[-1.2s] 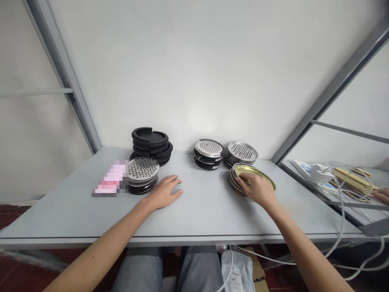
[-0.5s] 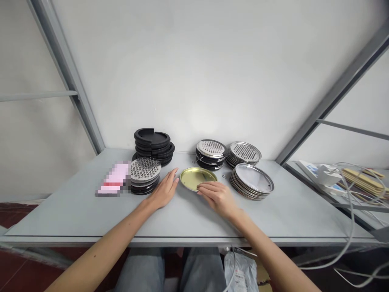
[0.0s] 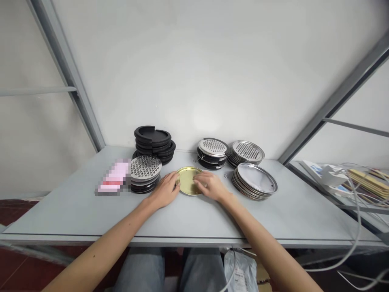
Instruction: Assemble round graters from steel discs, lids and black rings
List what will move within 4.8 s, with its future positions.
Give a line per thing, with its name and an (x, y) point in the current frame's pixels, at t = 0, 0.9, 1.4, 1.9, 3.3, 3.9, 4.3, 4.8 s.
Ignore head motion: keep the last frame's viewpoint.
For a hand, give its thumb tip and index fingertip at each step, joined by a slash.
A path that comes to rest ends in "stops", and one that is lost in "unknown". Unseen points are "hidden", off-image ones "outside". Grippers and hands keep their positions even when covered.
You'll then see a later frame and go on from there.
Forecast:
gold round metal lid: (190, 181) (190, 182) (190, 182) (198, 189) hidden (192, 186) (192, 184) (193, 182)
perforated steel grater disc: (146, 166) (145, 164) (138, 164) (194, 176) (206, 164) (197, 174) (196, 181) (194, 184)
left hand: (178, 184)/(182, 176) (159, 169)/(149, 155) (159, 173)/(152, 152) (196, 191)/(199, 164) unknown
right hand: (195, 183)/(191, 183) (202, 176)/(199, 175) (202, 175)/(199, 174) (205, 168)/(195, 172) (221, 163)/(216, 159) (209, 168)/(204, 166) (206, 172)/(202, 170) (202, 176)/(200, 176)

